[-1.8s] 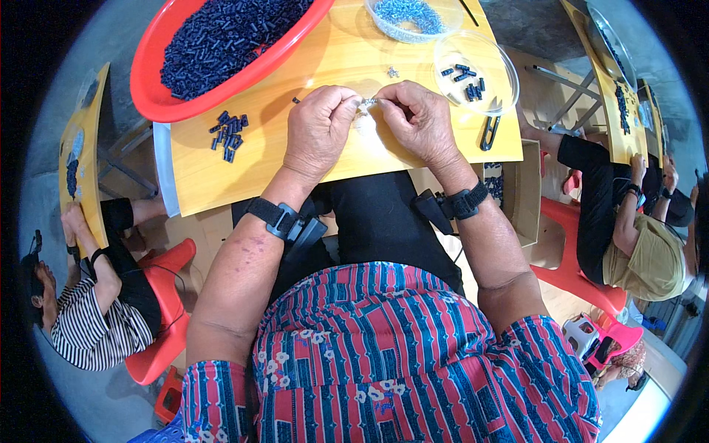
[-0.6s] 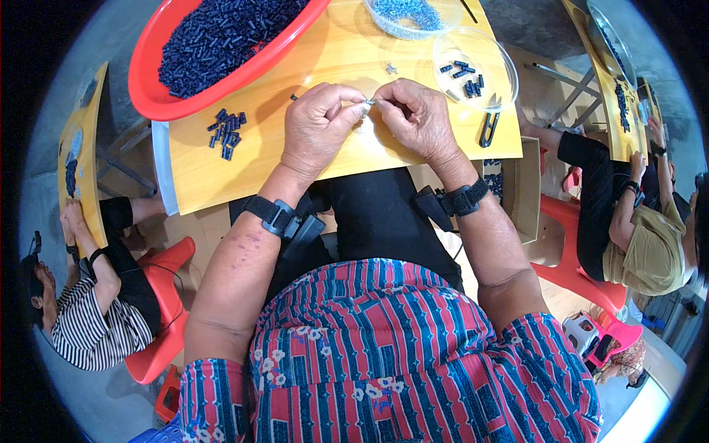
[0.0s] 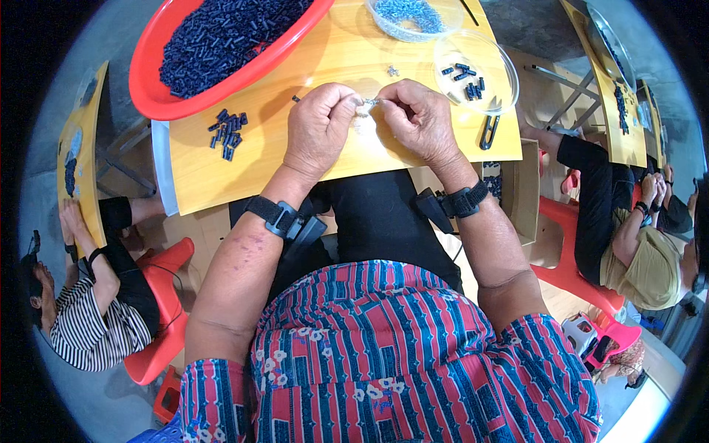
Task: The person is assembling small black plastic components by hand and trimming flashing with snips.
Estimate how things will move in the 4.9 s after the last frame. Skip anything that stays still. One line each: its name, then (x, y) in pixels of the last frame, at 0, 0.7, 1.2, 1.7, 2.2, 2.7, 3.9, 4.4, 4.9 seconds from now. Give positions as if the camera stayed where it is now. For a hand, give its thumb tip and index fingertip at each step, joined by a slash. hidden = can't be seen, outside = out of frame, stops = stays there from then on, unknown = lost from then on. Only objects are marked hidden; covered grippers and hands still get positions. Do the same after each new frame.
dark blue plastic housing: hidden hidden hidden hidden (300, 127) hidden (327, 174) stops
tiny metal spring: (372, 102) (374, 101) (378, 96) (380, 93) (384, 92) (393, 88) (331, 168) (330, 172) hidden
tiny metal spring: (359, 114) (367, 106) (372, 100) (372, 99) (372, 98) (372, 98) hidden hidden hidden
left hand: (357, 99)/(356, 98) (359, 107)/(364, 93) (341, 92)/(347, 86) (293, 92)/(317, 90) (308, 129)/(322, 120) (301, 150)/(315, 141) (317, 180)/(316, 153) (321, 180)/(319, 155) (327, 178)/(323, 156)
right hand: (386, 106)/(386, 104) (386, 105)/(386, 102) (389, 99)/(387, 99) (392, 96)/(391, 96) (393, 96)/(391, 96) (401, 93)/(396, 92) (345, 169)/(341, 164) (348, 176)/(341, 166) (347, 185)/(341, 179)

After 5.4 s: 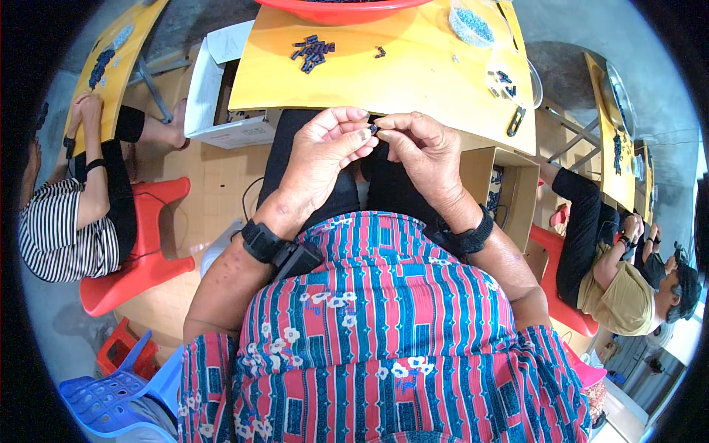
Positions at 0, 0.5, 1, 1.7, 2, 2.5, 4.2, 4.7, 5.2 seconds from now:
dark blue plastic housing: (372, 130) (367, 135) (372, 155) (359, 159) (356, 155) (359, 152) (364, 134) stops
small black plastic insert: (379, 55) (379, 55) (379, 55) (379, 55) (379, 55) (396, 69) (365, 128) stops
left hand: (362, 129)/(363, 116) (358, 134)/(361, 119) (365, 147)/(368, 135) (357, 164)/(360, 162) (352, 162)/(354, 158) (355, 160)/(358, 156) (361, 142)/(360, 139) stops
right hand: (384, 136)/(381, 121) (382, 140)/(376, 133) (377, 148)/(373, 143) (363, 160)/(359, 154) (379, 130)/(376, 127) (406, 76)/(402, 74) (371, 125)/(369, 121) stops

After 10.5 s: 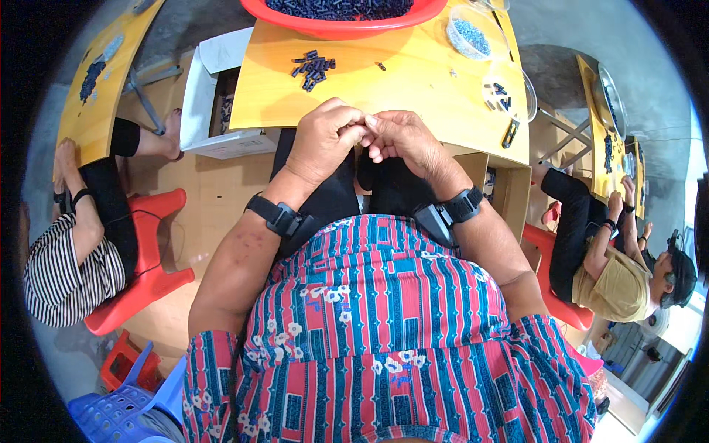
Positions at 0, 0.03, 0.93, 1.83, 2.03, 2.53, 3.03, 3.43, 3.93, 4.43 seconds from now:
dark blue plastic housing: hidden hidden hidden hidden hidden (367, 126) (360, 139) (370, 137) (498, 94) hidden
left hand: (359, 127)/(361, 121) (359, 127)/(361, 121) (368, 127)/(365, 122) (370, 145)/(366, 138) (370, 146)/(365, 139) (365, 135)/(359, 134) (362, 144)/(360, 150) (359, 139)/(362, 145) (335, 159)/(338, 157) (337, 157)/(342, 154)
right hand: (366, 117)/(363, 134) (366, 117)/(363, 133) (372, 118)/(377, 121) (370, 140)/(384, 141) (369, 142)/(384, 144) (379, 132)/(370, 116) (365, 152)/(359, 133) (372, 149)/(366, 128) (487, 101)/(494, 88) (439, 113)/(439, 109)

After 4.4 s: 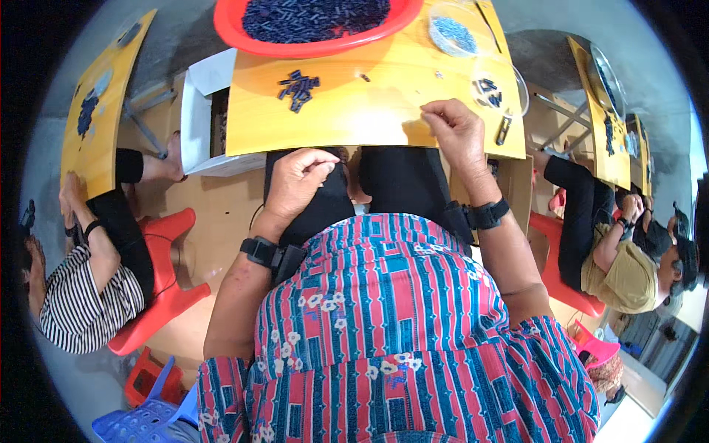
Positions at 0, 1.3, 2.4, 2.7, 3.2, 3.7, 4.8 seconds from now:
dark blue plastic housing: hidden (328, 112) (360, 129) (350, 141) (349, 136) (352, 144) (346, 172)
left hand: (329, 166)/(334, 162) (347, 166)/(349, 162) (333, 158)/(336, 152) (343, 153)/(345, 147) (341, 148)/(342, 141) (343, 149)/(347, 143) (341, 178)/(342, 174)
right hand: (426, 112)/(426, 108) (334, 111)/(329, 109) (366, 131)/(356, 122) (359, 142)/(348, 134) (353, 142)/(344, 131) (354, 149)/(351, 138) (416, 122)/(417, 119)

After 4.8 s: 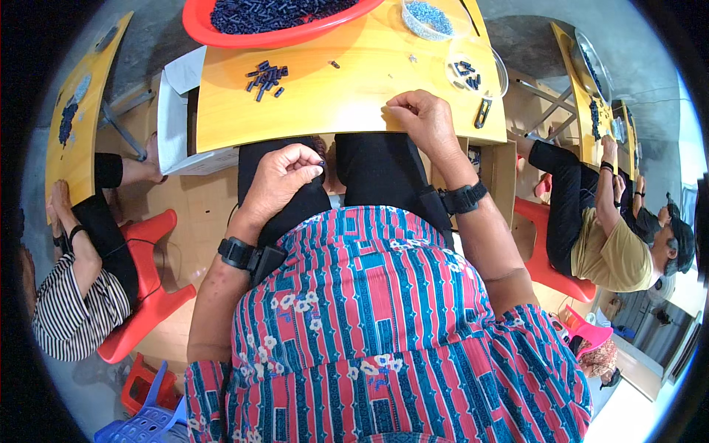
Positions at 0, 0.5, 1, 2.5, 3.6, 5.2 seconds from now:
dark blue plastic housing: (321, 164) (319, 160) (320, 161) (323, 149) (313, 142) (319, 156)
tiny metal spring: hidden (385, 109) (385, 108) (323, 146) (313, 140) hidden
left hand: (317, 171)/(317, 166) (316, 167)/(316, 163) (317, 167)/(317, 163) (319, 157)/(321, 155) (308, 147)/(313, 149) (315, 161)/(320, 157)
right hand: (393, 110)/(395, 106) (392, 110)/(391, 110) (392, 110)/(391, 111) (332, 141)/(328, 137) (329, 142)/(318, 135) (344, 70)/(341, 64)

